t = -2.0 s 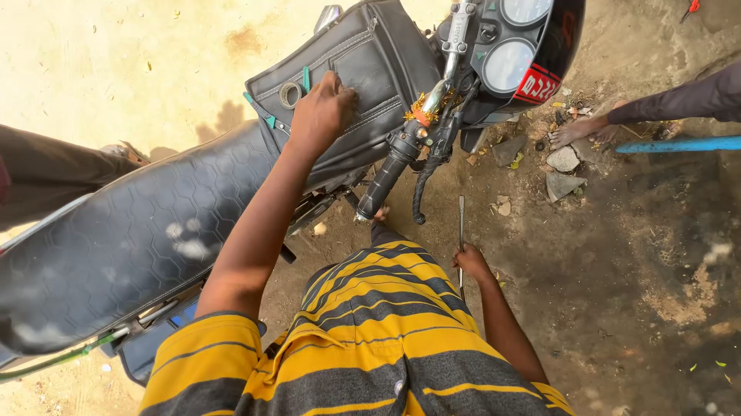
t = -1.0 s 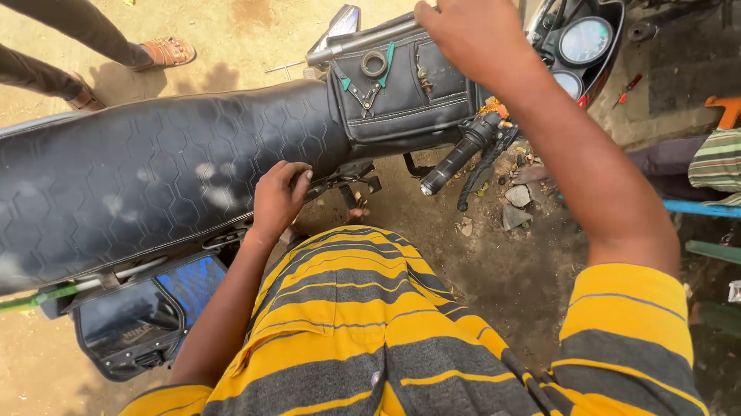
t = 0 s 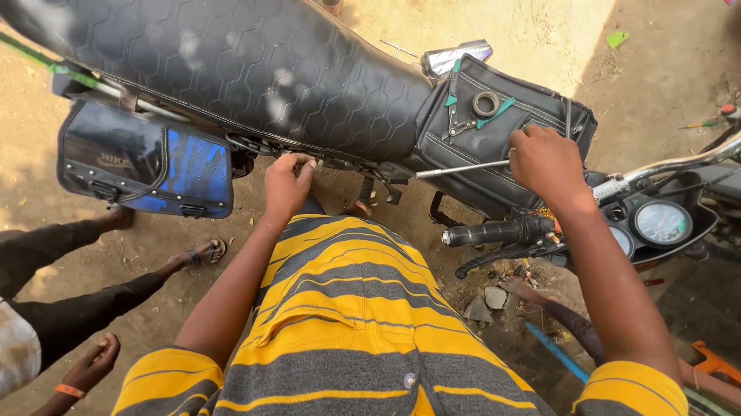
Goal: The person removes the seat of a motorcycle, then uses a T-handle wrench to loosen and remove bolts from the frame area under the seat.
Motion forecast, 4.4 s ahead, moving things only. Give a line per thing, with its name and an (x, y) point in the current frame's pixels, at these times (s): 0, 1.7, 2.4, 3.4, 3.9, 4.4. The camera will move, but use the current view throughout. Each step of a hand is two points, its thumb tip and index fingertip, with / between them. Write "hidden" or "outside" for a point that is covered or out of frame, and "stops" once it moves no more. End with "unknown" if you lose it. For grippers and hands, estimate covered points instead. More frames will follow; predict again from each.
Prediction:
black motorcycle seat: (232, 64) (263, 102) (225, 195) outside (270, 298) (326, 230)
steel T-handle wrench: (496, 164) (496, 186) (496, 186) (496, 186) hidden hidden
left hand: (313, 164)/(310, 160) (267, 163)/(282, 149) (259, 279)/(264, 232) (149, 404)/(170, 354) (195, 290)/(220, 266) (303, 218)/(293, 206)
right hand: (513, 150)/(514, 141) (347, 16)/(349, 48) (333, 89)/(342, 94) (268, 338)/(243, 316) (344, 263)/(326, 253) (366, 222)/(359, 215)

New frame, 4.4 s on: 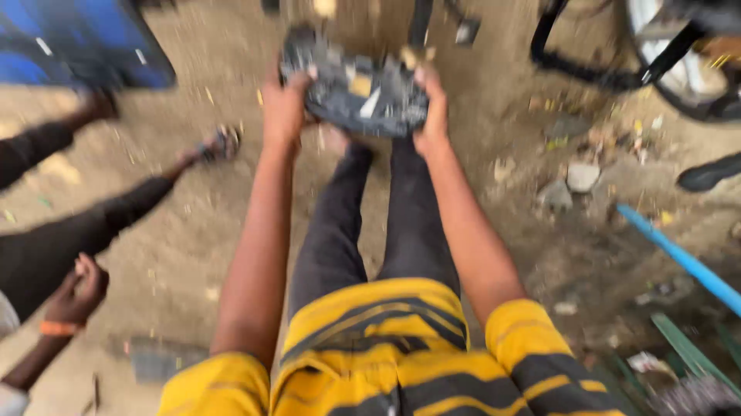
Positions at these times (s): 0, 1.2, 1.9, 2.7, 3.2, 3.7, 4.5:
black motorcycle seat: (354, 90) (549, 245) (691, 242) (678, 217) (671, 203) stops
left hand: (309, 70)/(290, 51) (542, 258)/(523, 207) (733, 227)/(733, 207) unknown
right hand: (425, 68)/(410, 56) (544, 280)/(542, 256) (660, 262)/(646, 251) (598, 280)/(585, 276) (513, 282)/(506, 282) (525, 309)/(519, 302) (505, 186)/(495, 175)

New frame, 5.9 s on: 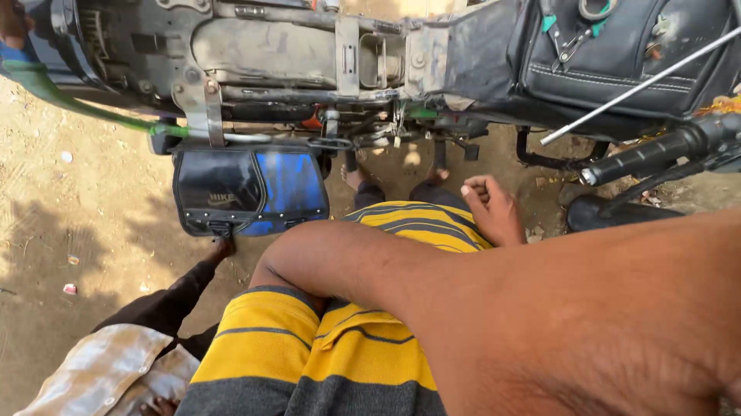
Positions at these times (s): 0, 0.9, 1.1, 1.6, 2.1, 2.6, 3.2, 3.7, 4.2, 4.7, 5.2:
steel T-handle wrench: (648, 83) (648, 83) (672, 65) (740, 22) (481, 69) (413, 94) (436, 126) (378, 164) (320, 124) (325, 99) (344, 83)
left hand: (562, 329)/(583, 317) (637, 118)/(648, 87) (573, 124)/(576, 102) (609, 104)/(622, 81) (458, 146)/(453, 132) (408, 161)/(400, 151) (405, 201)/(399, 188) (286, 154)/(300, 171) (192, 75)/(204, 81) (196, 23)/(189, 25) (180, 138)/(154, 144)
right hand: (464, 186)/(468, 181) (539, 192)/(541, 188) (540, 199)/(542, 193) outside outside outside (539, 99)/(571, 2) (445, 142)/(423, 133) (371, 129)/(366, 123) (382, 107)/(379, 100) (392, 74)/(390, 76)

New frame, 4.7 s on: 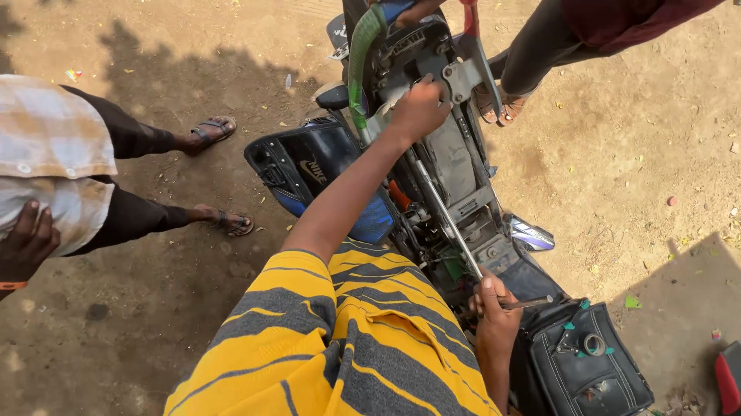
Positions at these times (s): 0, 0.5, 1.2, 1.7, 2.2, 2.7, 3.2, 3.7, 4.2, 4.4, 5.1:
steel T-handle wrench: (452, 225) (450, 215) (453, 217) (472, 230) (476, 226) (476, 221) (470, 211) (471, 212) (467, 208) (466, 211) (441, 188)
left hand: (443, 106)/(436, 98) (333, 112)/(312, 90) (489, 137)/(473, 90) (455, 148)/(440, 102) (461, 133)/(452, 105) (400, 113)/(388, 123) (441, 129)/(430, 91) (445, 137)/(437, 103) (431, 113)/(424, 122) (429, 121)/(423, 132) (417, 137)/(420, 144)
right hand: (487, 280)/(481, 268) (484, 251)/(475, 247) (489, 256)/(479, 245) (497, 273)/(488, 258) (504, 273)/(492, 257) (504, 268)/(492, 253) (499, 259)/(486, 246) (500, 260)/(489, 245) (499, 254)/(485, 241) (497, 254)/(483, 241) (474, 234)/(458, 221)

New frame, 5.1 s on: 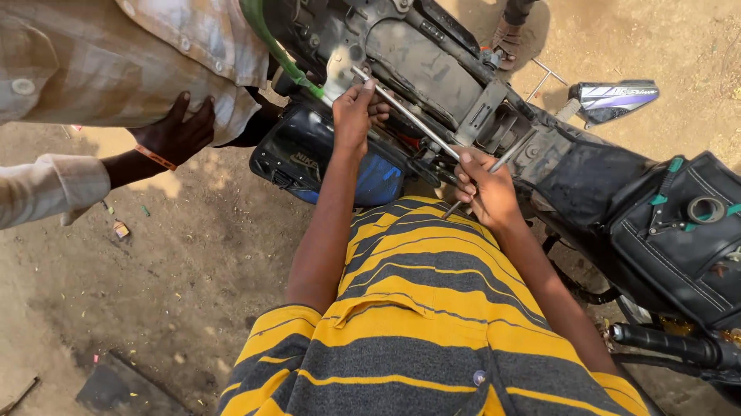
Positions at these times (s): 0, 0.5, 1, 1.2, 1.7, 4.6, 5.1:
steel T-handle wrench: (415, 120) (384, 90) (382, 85) (382, 74) (379, 77) (453, 57) (441, 72)
left hand: (370, 79)/(380, 83) (336, 54)/(347, 62) (331, 51)/(341, 60) (329, 50)/(340, 54) (334, 47)/(353, 51) unknown
right hand: (468, 153)/(449, 146) (425, 111)/(411, 107) (418, 95)/(410, 99) (400, 85)/(394, 81) (400, 99)/(389, 79) (447, 96)/(463, 73) (452, 86)/(474, 60)

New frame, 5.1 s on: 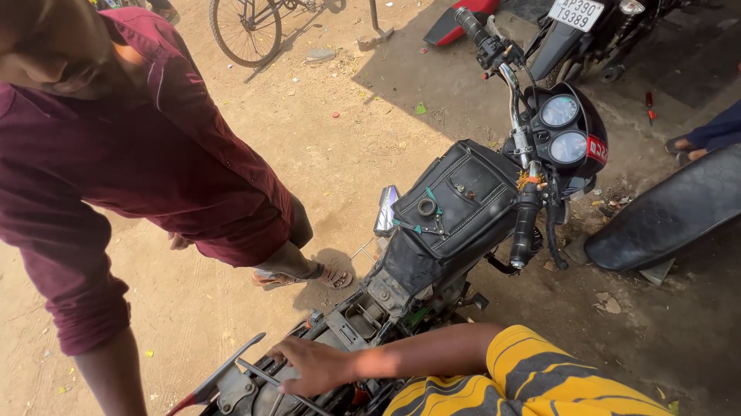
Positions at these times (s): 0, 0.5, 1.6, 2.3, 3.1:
right hand: (288, 391)/(279, 370) (287, 383)/(274, 368) (284, 380)/(269, 371) (298, 389)/(282, 377) (288, 383)/(262, 397)

